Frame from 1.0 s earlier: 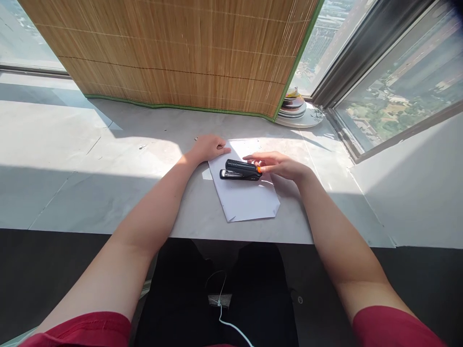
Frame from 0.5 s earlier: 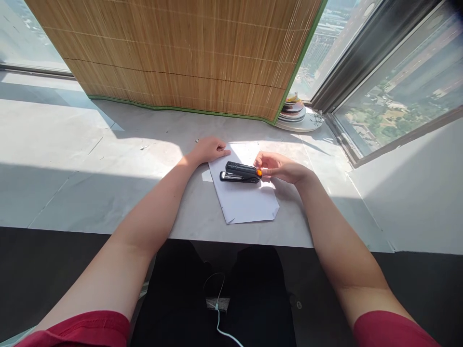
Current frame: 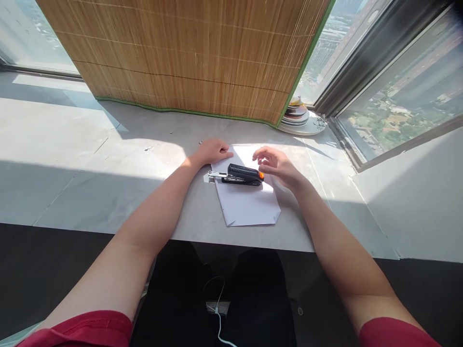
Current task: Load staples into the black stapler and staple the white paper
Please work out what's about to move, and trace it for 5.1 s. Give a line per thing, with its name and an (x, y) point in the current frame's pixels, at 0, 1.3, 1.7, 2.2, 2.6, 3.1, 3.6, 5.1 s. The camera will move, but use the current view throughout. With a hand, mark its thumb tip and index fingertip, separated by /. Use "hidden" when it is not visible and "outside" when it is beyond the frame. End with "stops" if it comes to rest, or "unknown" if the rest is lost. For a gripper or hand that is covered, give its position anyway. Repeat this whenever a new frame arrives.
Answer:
black stapler with orange button: (243, 174) (247, 175) (245, 178) (245, 178) (245, 178) (245, 178) (245, 178) (263, 151)
strip of metal staples: hidden (235, 141) (245, 155) (217, 147) (200, 142) (204, 141) (221, 139) (243, 149)
left hand: (232, 155)/(218, 154) (239, 142)/(243, 140) (249, 157)/(245, 160) (222, 133)/(226, 139) (195, 144)/(202, 141) (200, 143)/(206, 142) (220, 138)/(217, 136) (246, 155)/(244, 151)
right hand: (253, 173)/(254, 163) (245, 182)/(242, 174) (250, 159)/(252, 154) (282, 147)/(281, 147) (291, 152)/(288, 150) (276, 149)/(272, 148) (268, 152)/(262, 157) (268, 156)/(268, 151)

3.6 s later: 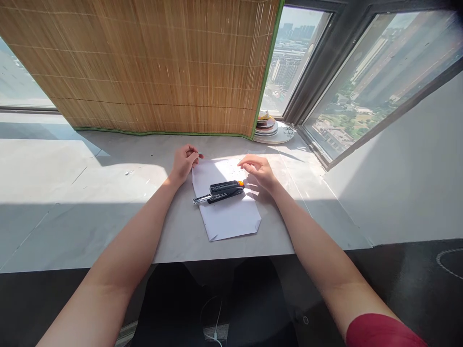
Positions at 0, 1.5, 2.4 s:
black stapler with orange button: (226, 191) (240, 163) (243, 161)
strip of metal staples: (200, 156) (220, 164) (221, 164)
left hand: (199, 155)/(196, 154) (222, 170)/(221, 165) (223, 167)/(223, 165)
right hand: (242, 165)/(239, 169) (244, 167)/(244, 162) (246, 163)/(249, 162)

